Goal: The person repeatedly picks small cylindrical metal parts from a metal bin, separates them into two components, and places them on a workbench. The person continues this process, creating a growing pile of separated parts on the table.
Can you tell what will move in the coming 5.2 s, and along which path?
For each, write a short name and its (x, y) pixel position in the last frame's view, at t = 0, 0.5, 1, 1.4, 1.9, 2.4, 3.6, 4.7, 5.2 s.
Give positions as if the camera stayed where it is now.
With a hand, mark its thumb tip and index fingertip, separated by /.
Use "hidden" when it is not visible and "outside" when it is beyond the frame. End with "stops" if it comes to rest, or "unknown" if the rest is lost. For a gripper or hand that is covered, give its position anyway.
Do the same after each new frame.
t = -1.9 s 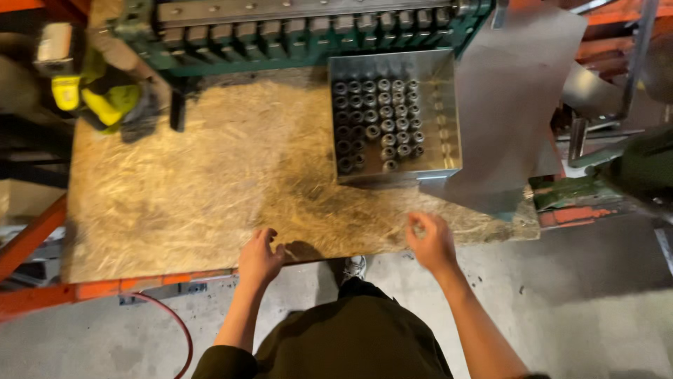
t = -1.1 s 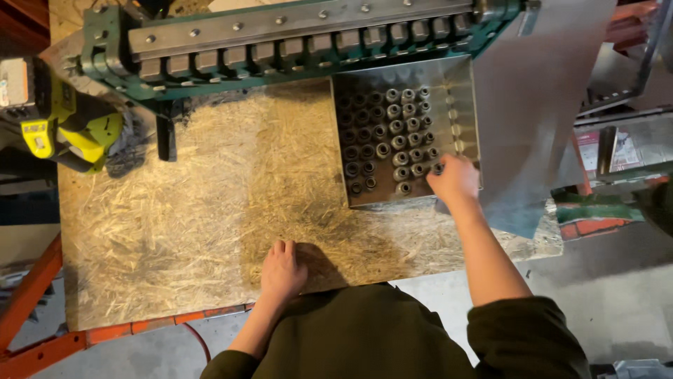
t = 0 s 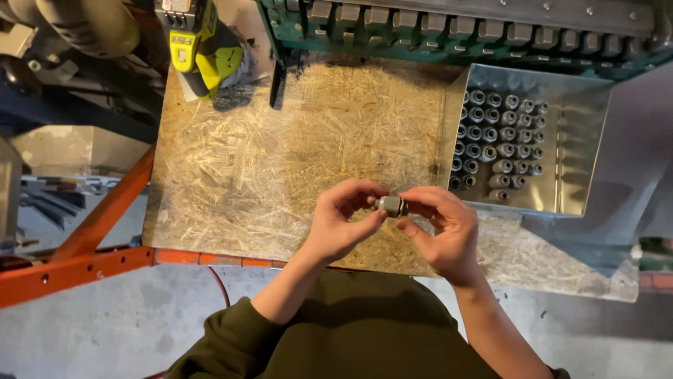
gray cylindrical metal fitting: (390, 204) (393, 202) (363, 200) (357, 201) (356, 206) (351, 209) (350, 209) (346, 209) (340, 205)
thin silver ring nut: (403, 206) (411, 204) (372, 201) (367, 201) (365, 209) (362, 212) (359, 211) (353, 211) (344, 205)
left hand: (388, 214)/(383, 192) (393, 212)/(387, 194) (364, 206)/(358, 192) (360, 208)/(353, 194) (359, 211)/(355, 198) (357, 213)/(352, 200) (356, 214)/(350, 200) (352, 209)/(348, 201) (346, 203)/(345, 199)
right hand: (389, 222)/(403, 200) (399, 215)/(400, 198) (366, 214)/(370, 190) (370, 205)/(368, 195) (364, 217)/(366, 189) (363, 222)/(362, 202) (362, 221)/(362, 202) (362, 222)/(357, 221) (355, 217)/(351, 212)

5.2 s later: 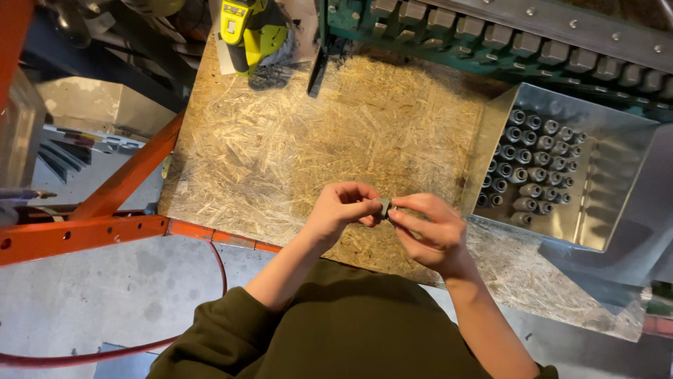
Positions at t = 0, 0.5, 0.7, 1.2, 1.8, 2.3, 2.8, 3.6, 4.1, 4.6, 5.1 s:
gray cylindrical metal fitting: (382, 207) (361, 197) (333, 178) (261, 110) (265, 104) stops
thin silver ring nut: (392, 210) (368, 194) (358, 184) (293, 132) (285, 109) (284, 109) (278, 109) stops
gray cylindrical metal fitting: (564, 198) (564, 198) (564, 198) (564, 198) (564, 198) (564, 198) (564, 198) (564, 198) (582, 212) (415, 217) (355, 215)
thin silver ring nut: hidden hidden hidden hidden hidden hidden hidden hidden hidden (417, 221) (370, 220)
left hand: (382, 205)/(379, 200) (360, 193)/(359, 194) (334, 178)/(333, 173) (273, 118)/(267, 105) (273, 119)/(259, 94) (268, 143)/(258, 125) (273, 155)/(265, 140) (385, 219)/(388, 213) (384, 215)/(388, 208) (405, 228)/(415, 199) (358, 226)/(360, 203)
right hand: (393, 221)/(392, 216) (375, 206)/(370, 202) (363, 193)/(362, 180) (300, 145)/(299, 131) (287, 119)/(293, 108) (285, 121)/(289, 110) (294, 133)/(298, 113) (548, 209)/(558, 197) (556, 208)/(571, 200) (406, 225)/(420, 214) (360, 229)/(368, 215)

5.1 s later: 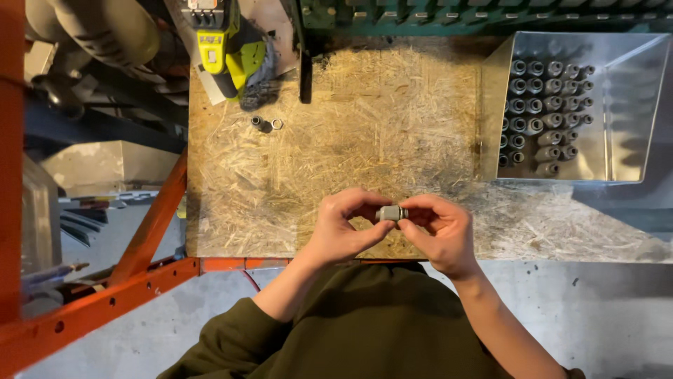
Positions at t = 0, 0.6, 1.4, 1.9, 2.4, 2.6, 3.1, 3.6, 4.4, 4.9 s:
gray cylindrical metal fitting: (390, 213) (411, 219) (418, 223) (400, 222) (402, 219) stops
thin silver ring nut: (403, 213) (427, 218) (433, 223) (414, 223) (417, 219) (418, 219) (418, 215) stops
left hand: (393, 222)/(389, 199) (415, 231)/(406, 211) (423, 233)/(413, 211) (405, 232)/(398, 211) (406, 230)/(399, 210) (407, 228)/(400, 208) (406, 227)/(399, 207) (409, 226)/(401, 207) (407, 224)/(400, 205) (405, 223)/(398, 205)
right hand: (395, 224)/(398, 208) (421, 232)/(425, 214) (428, 240)/(429, 212) (407, 236)/(410, 220) (412, 233)/(412, 209) (412, 231)/(414, 213) (415, 228)/(415, 207) (413, 230)/(418, 213) (413, 227)/(416, 207) (412, 227)/(414, 212)

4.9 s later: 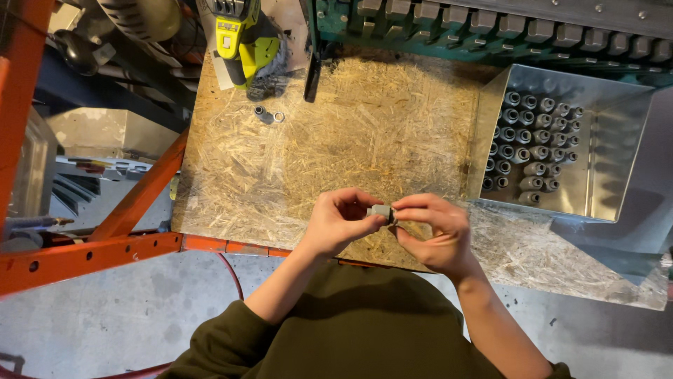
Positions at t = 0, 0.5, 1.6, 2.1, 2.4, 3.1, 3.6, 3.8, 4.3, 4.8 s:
gray cylindrical metal fitting: (380, 214) (380, 213) (295, 167) (260, 132) (259, 134) (260, 132) stops
thin silver ring nut: (392, 216) (392, 215) (367, 204) (308, 168) (283, 140) (279, 132) stops
left hand: (384, 223)/(380, 206) (383, 221)/(379, 206) (306, 173)/(300, 160) (270, 139)/(261, 131) (269, 143)/(259, 134) (270, 141)/(260, 132) (271, 141)/(260, 131) (271, 143)/(260, 133) (311, 185)/(305, 170) (390, 215)/(396, 204)
right hand: (389, 226)/(392, 211) (387, 223)/(391, 219) (363, 210)/(367, 200) (306, 176)/(308, 162) (285, 149)/(288, 134) (283, 141)/(286, 127) (283, 141)/(286, 127) (290, 145)/(289, 128) (412, 184)/(413, 170) (563, 194)/(569, 181)

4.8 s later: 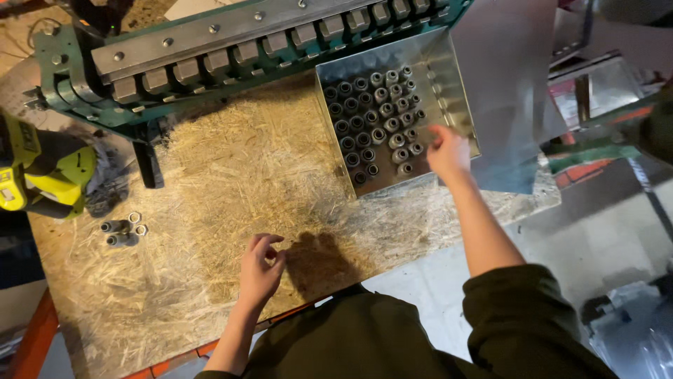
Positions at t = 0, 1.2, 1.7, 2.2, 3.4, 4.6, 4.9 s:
gray cylindrical metal fitting: (416, 148) (284, 243) (244, 266) (249, 269) (245, 274) (240, 276) (238, 278)
left hand: (283, 254)/(283, 241) (268, 265)/(261, 244) (235, 285)/(220, 272) (241, 283)/(239, 276) (248, 280)/(239, 272) stops
right hand: (429, 146)/(428, 132) (278, 257)/(277, 238) (246, 274)/(248, 255) (243, 287)/(249, 261) (251, 279)/(246, 267) (243, 287)/(237, 274) (240, 290)/(231, 277)

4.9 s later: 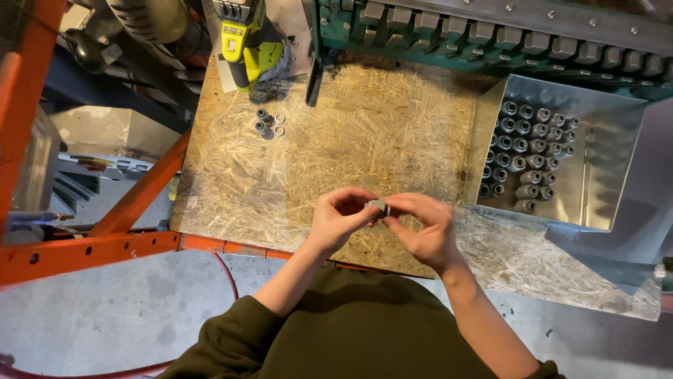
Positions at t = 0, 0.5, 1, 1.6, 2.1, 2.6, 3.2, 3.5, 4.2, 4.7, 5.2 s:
gray cylindrical metal fitting: (375, 207) (375, 208) (375, 209) (376, 208) (375, 211) (363, 213) (330, 212) (270, 185) (264, 149) stops
thin silver ring nut: (387, 210) (388, 209) (387, 210) (389, 208) (387, 213) (374, 212) (332, 193) (314, 185) (280, 153) (274, 146) (275, 145)
left hand: (379, 210)/(375, 199) (378, 209)/(374, 199) (379, 209)/(376, 199) (380, 208)/(376, 199) (379, 210)/(375, 201) (367, 211)/(363, 202) (322, 206)/(324, 206) (284, 188)/(274, 174) (271, 155)/(262, 143) (271, 156)/(260, 144) (264, 163)/(247, 148)
right hand: (383, 216)/(385, 200) (381, 222)/(385, 200) (382, 218)/(385, 203) (386, 217)/(388, 200) (381, 221)/(384, 203) (369, 223)/(374, 202) (337, 215)/(331, 222) (316, 191)/(317, 178) (284, 158)/(289, 144) (279, 155)/(282, 144) (302, 165)/(300, 157)

